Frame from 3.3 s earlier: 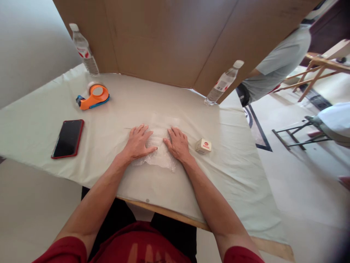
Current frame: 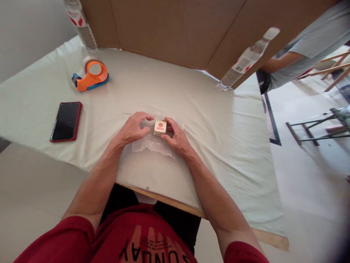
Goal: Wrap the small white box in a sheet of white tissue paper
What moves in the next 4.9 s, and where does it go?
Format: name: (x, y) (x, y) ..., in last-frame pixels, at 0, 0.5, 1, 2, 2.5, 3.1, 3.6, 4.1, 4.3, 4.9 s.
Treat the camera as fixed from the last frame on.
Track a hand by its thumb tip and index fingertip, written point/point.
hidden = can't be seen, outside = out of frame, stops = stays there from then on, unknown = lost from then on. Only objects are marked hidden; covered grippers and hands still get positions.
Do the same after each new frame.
sheet of white tissue paper: (157, 139) (159, 138) (160, 135) (161, 131) (160, 131) (159, 130) (155, 130) (154, 128) (156, 120) (153, 119)
left hand: (146, 127)/(153, 120) (150, 153)/(150, 144) (154, 136)/(154, 138) (159, 124)/(156, 127) (158, 125)/(155, 127) (157, 125)/(155, 127) (152, 123)/(152, 123) (147, 126)/(147, 124) (146, 126)/(146, 124) (141, 126)/(134, 121)
right hand: (160, 134)/(162, 117) (172, 121)/(172, 109) (174, 123)/(167, 116) (170, 122)/(170, 125) (169, 123)/(170, 127) (167, 124)/(163, 125) (159, 131)/(157, 128) stops

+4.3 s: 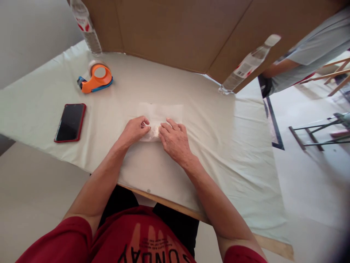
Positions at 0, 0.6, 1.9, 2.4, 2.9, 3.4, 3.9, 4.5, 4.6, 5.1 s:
sheet of white tissue paper: (157, 123) (156, 122) (159, 123) (160, 122) (168, 121) (169, 123) stops
left hand: (148, 128)/(148, 126) (143, 128)/(136, 124) (145, 131)/(139, 132) (150, 129)/(143, 129) (161, 130)/(161, 129) (161, 133)/(162, 131) stops
right hand: (161, 133)/(157, 133) (160, 133)/(158, 132) (160, 133)/(157, 132) (159, 133)/(157, 132) (161, 133)/(157, 131) (174, 128)/(170, 123) (176, 131)/(182, 126) (176, 132)/(182, 127) (174, 131)/(182, 124) (174, 132)/(182, 123)

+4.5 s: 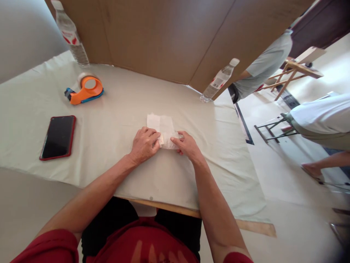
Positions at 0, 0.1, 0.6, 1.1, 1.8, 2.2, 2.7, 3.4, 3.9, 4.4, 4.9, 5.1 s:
sheet of white tissue paper: (162, 131) (161, 130) (162, 131) (158, 127) (157, 127) (158, 129) (156, 128) (157, 128) (158, 127) (158, 128) (158, 136) (158, 139)
left hand: (157, 140)/(160, 136) (156, 140)/(159, 136) (156, 140)/(159, 138) (155, 139)/(159, 137) (157, 139)/(158, 128) (157, 139)/(159, 129) (157, 140)/(163, 132) (156, 141)/(163, 131) (157, 140)/(162, 135) (157, 138)/(159, 134) (156, 138)/(154, 128) (157, 139)/(153, 138)
right hand: (170, 138)/(174, 132) (168, 136)/(174, 129) (169, 137)/(174, 128) (161, 133)/(163, 125) (160, 145)/(154, 129) (169, 131)/(166, 127) (161, 131)/(156, 132) (156, 121)/(160, 121) (157, 119)/(157, 119) (156, 120)/(157, 119) (160, 134)/(160, 135) (160, 140)/(159, 141)

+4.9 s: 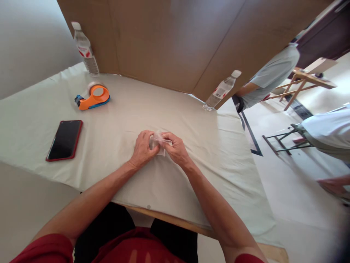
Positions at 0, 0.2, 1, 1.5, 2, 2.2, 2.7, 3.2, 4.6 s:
left hand: (157, 144)/(155, 135) (157, 146)/(154, 144) (156, 145)/(155, 142) (156, 148)/(152, 140) (159, 151)/(155, 146) (158, 152)/(155, 146) (157, 155)/(155, 147) stops
right hand: (160, 141)/(160, 141) (160, 147)/(159, 148) (160, 144)/(157, 141) (158, 141)/(157, 139) (164, 135)/(160, 141) (163, 138)/(166, 138) (162, 140)/(162, 149) (160, 141)/(160, 150) (161, 143)/(165, 150)

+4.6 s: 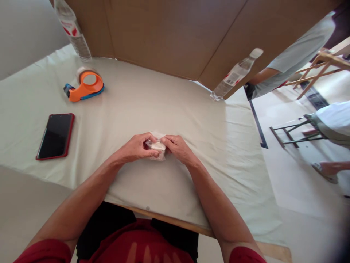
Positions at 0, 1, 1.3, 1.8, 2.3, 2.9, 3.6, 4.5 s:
left hand: (158, 153)/(155, 145) (159, 153)/(156, 146) (159, 151)/(156, 142) (161, 149)/(155, 126) (160, 148)/(155, 127) (160, 148)/(158, 130) (159, 143)/(157, 131) (153, 141)/(155, 133)
right hand: (161, 139)/(166, 147) (162, 138)/(163, 141) (164, 139)/(163, 142) (160, 150)/(161, 144) (161, 137)/(160, 138) (159, 137)/(161, 141) (159, 146)/(156, 144) (158, 143)/(159, 142)

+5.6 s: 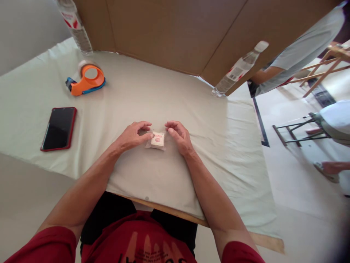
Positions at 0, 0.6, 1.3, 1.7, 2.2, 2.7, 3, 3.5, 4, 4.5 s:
small white box with red logo: (157, 140) (158, 139) (157, 138) (157, 138) (157, 139) (158, 139) (160, 138) (162, 137) (163, 144) (162, 146)
sheet of white tissue paper: (157, 140) (157, 138) (156, 138) (155, 138) (155, 139) (157, 137) (159, 136) (163, 133) (165, 136) (163, 136)
left hand: (153, 135)/(152, 125) (157, 143)/(154, 120) (154, 143)/(160, 120) (154, 142)/(160, 120) (154, 143)/(160, 121) (154, 144)/(160, 121) (154, 145)/(159, 121) (161, 146)/(161, 119) (161, 140)/(160, 135) (159, 136)/(162, 126)
right hand: (169, 128)/(166, 124) (158, 149)/(159, 124) (164, 137)/(160, 134) (161, 135)/(157, 137) (162, 136)/(156, 137) (165, 130)/(162, 131) (167, 127)/(164, 124) (177, 119)/(172, 126) (185, 117)/(182, 111) (168, 131)/(170, 133)

